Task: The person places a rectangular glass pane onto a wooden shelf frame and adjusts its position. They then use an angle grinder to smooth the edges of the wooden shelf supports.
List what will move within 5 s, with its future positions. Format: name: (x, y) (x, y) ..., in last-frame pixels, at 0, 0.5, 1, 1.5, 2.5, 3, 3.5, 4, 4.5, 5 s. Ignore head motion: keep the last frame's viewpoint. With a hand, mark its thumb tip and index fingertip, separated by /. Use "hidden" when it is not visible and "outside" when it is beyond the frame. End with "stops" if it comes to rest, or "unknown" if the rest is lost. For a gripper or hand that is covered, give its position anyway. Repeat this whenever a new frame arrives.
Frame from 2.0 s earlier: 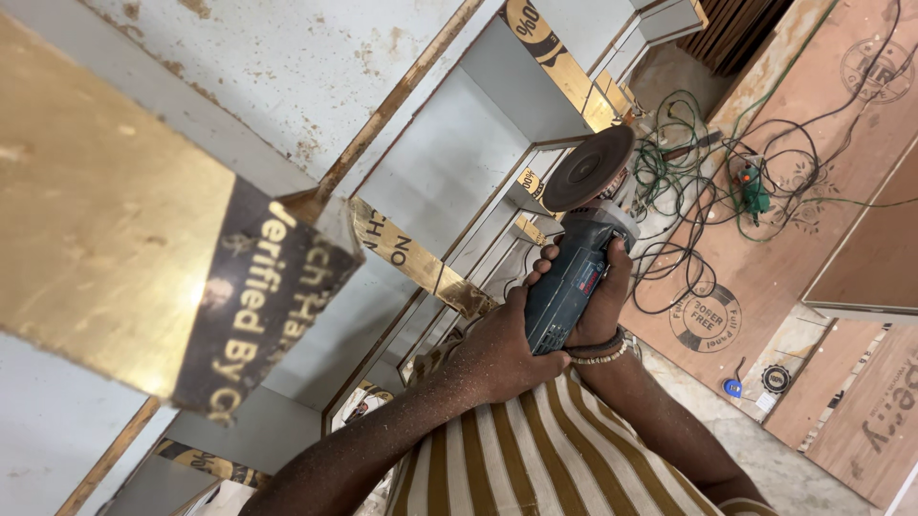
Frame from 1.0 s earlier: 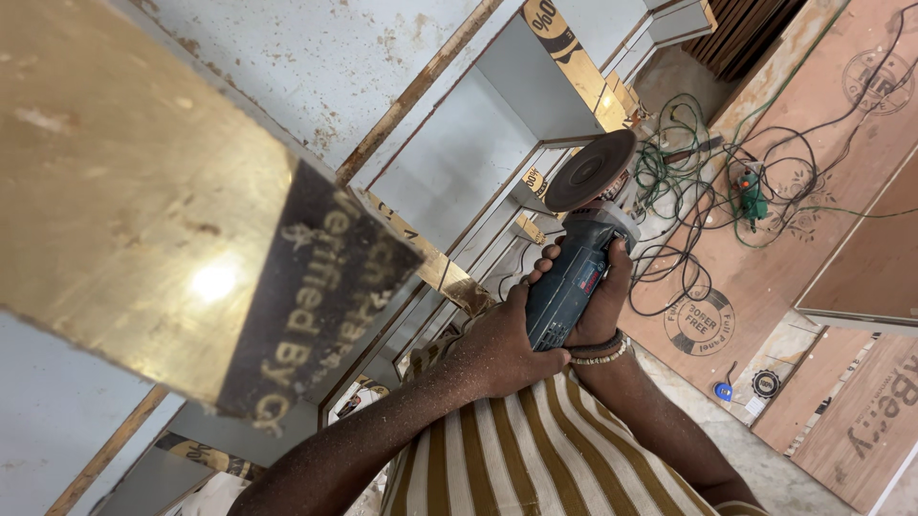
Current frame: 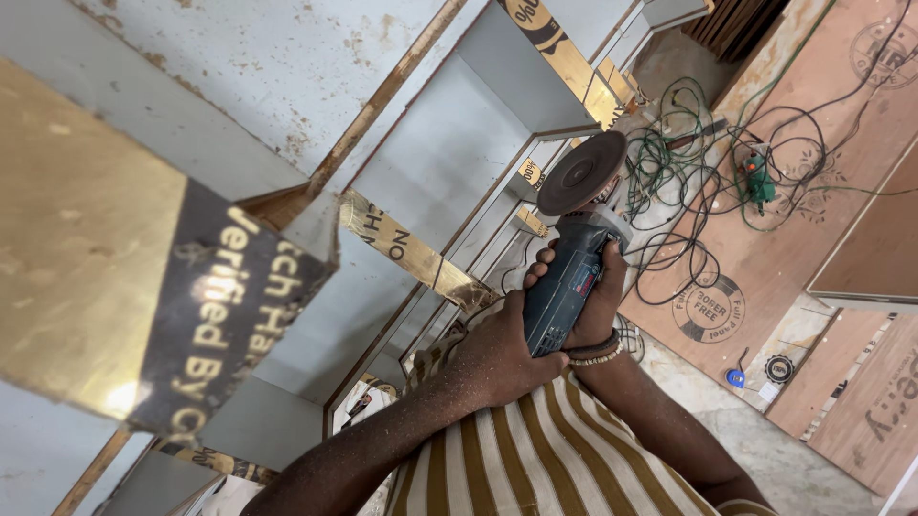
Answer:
blue angle grinder with orange sanding disc: (579, 252) (580, 251) (575, 250) (577, 252) (590, 252) (609, 265) (600, 233) (569, 200) (579, 189) (579, 185)
left hand: (563, 365)/(518, 295) (563, 362)/(517, 297) (561, 362)/(515, 292) (561, 363)/(516, 295) (567, 369)/(524, 289) (553, 386)/(575, 390) (583, 364)/(563, 337) (569, 296)/(534, 292) (572, 276)/(542, 286) (572, 274)/(545, 286)
right hand: (617, 242)/(558, 243) (621, 243)/(559, 247) (616, 241)/(552, 249) (619, 244)/(559, 247) (634, 253)/(569, 245) (604, 307)/(560, 279) (577, 273)/(551, 260) (550, 222)/(532, 224) (561, 201)/(537, 208) (559, 198)/(538, 205)

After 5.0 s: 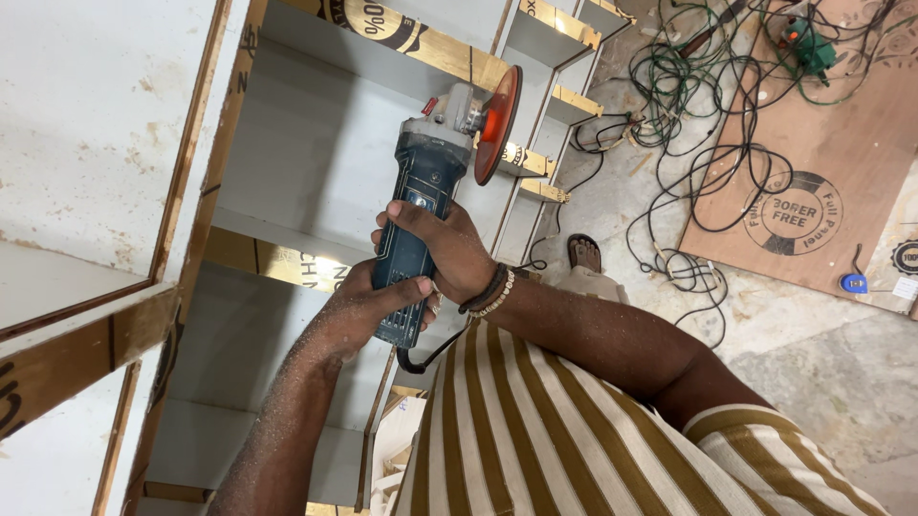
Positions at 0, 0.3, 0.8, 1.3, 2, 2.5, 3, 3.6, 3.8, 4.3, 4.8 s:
blue angle grinder with orange sanding disc: (426, 181) (423, 182) (422, 183) (412, 190) (414, 187) (418, 186) (430, 226) (630, 234) (668, 227) (631, 227) (651, 51)
left hand: (429, 283)/(427, 292) (426, 283)/(426, 292) (426, 282)/(425, 291) (422, 289)/(423, 293) (424, 286)/(422, 291) (429, 283)/(427, 287) (456, 330)/(447, 318) (611, 378)/(594, 310) (628, 353)/(596, 302) (608, 366)/(615, 318) (678, 201)/(612, 175)
right hand: (396, 207)/(394, 212) (394, 207)/(391, 213) (397, 207)/(392, 213) (387, 216)/(382, 222) (389, 213)/(385, 222) (393, 210)/(389, 218) (408, 262)/(402, 256) (595, 296)/(572, 264) (613, 285)/(610, 265) (613, 275)/(595, 244) (678, 27)/(623, 69)

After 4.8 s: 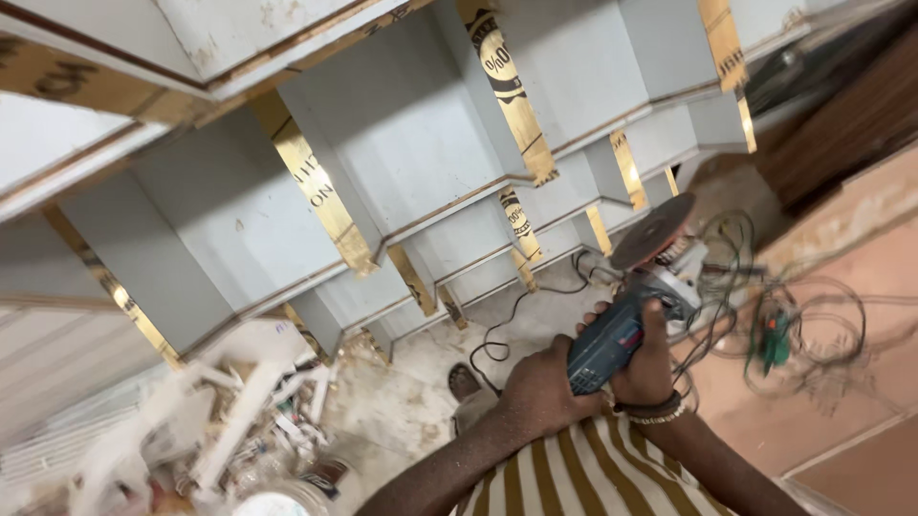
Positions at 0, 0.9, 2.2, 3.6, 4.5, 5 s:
blue angle grinder with orange sanding disc: (637, 304) (612, 144) (487, 73) stops
left hand: (603, 401)/(570, 356) (728, 134)/(709, 128) outside outside outside outside
right hand: (658, 303)/(614, 301) (596, 148)/(606, 166) (454, 87)/(481, 94) (442, 80)/(481, 86) stops

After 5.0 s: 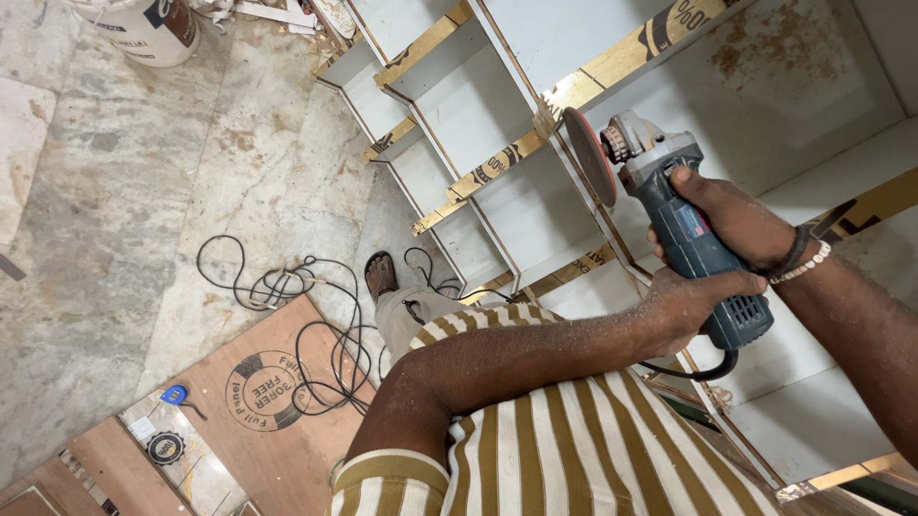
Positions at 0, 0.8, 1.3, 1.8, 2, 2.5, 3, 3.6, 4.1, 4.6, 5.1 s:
blue angle grinder with orange sanding disc: (674, 212) (676, 212) (673, 212) (678, 216) (694, 213) (690, 215) (655, 199) (577, 191) (572, 216) (581, 229) (565, 237)
left hand: (758, 284)/(744, 275) (757, 284)/(744, 277) (754, 283)/(744, 274) (755, 301)/(733, 283) (752, 310)/(731, 288) (718, 330)/(703, 277) (676, 334)/(644, 285) (602, 234)/(600, 229) (591, 259)/(586, 245) (585, 261)/(581, 243) (564, 265)/(557, 257)
right hand: (687, 167)/(657, 209) (688, 169)/(657, 209) (686, 168)/(655, 210) (691, 183)/(657, 214) (716, 191)/(673, 204) (728, 217)/(657, 216) (647, 293)/(639, 250) (565, 277)/(612, 222) (557, 314)/(609, 238) (563, 324)/(618, 255) (546, 336)/(587, 290)

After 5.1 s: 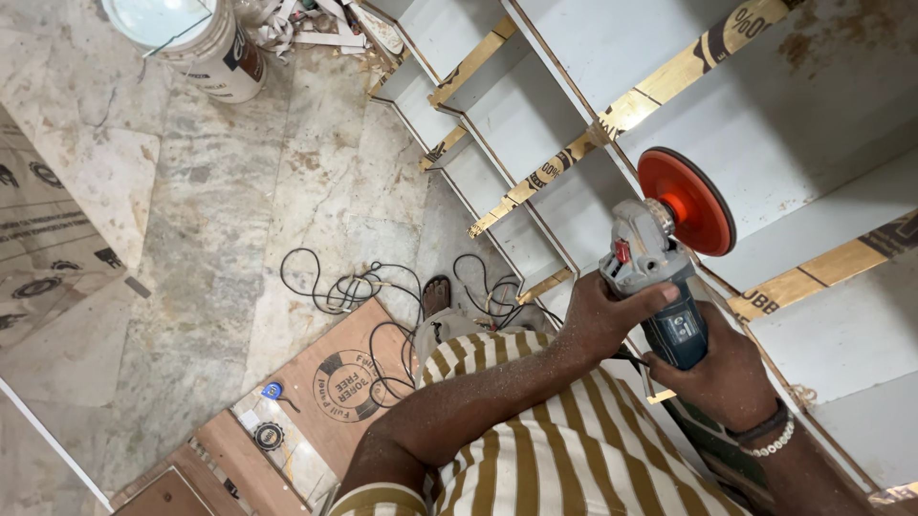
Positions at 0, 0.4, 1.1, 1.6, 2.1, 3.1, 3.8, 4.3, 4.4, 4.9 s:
blue angle grinder with orange sanding disc: (661, 264) (672, 268) (669, 280) (683, 275) (678, 274) (685, 281) stops
left hand: (668, 294)/(654, 284) (682, 303)/(665, 286) (652, 282)/(633, 295) (687, 298)/(664, 278) (681, 296)/(660, 279) (689, 305)/(673, 290) stops
right hand: (643, 359)/(684, 313) (655, 365)/(698, 316) (658, 368)/(699, 318) (667, 360)/(708, 315) (663, 358)/(703, 314) (679, 366)/(717, 315) stops

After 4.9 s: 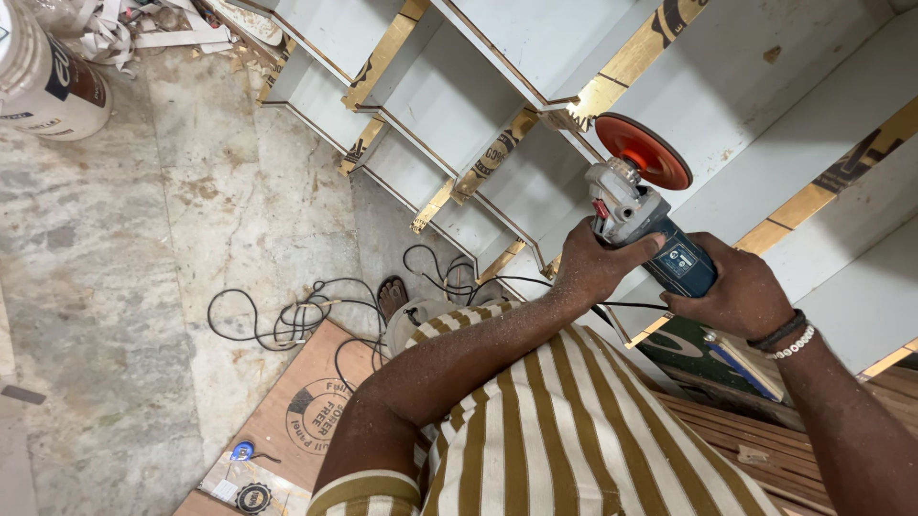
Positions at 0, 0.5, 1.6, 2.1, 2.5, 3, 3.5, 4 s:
blue angle grinder with orange sanding disc: (645, 216) (647, 211) (660, 216) (630, 197) (610, 190) (606, 183) stops
left hand: (657, 244)/(636, 236) (660, 239)/(633, 233) (699, 302)/(696, 267) (677, 236)/(660, 233) (661, 204)/(645, 206) (656, 192)/(643, 198) stops
right hand: (661, 301)/(682, 246) (670, 298)/(686, 239) (715, 324)/(637, 299) (685, 260)/(650, 265) (666, 226)/(642, 254) (659, 214)/(639, 246) (661, 214)/(640, 242) (664, 209)/(646, 238)

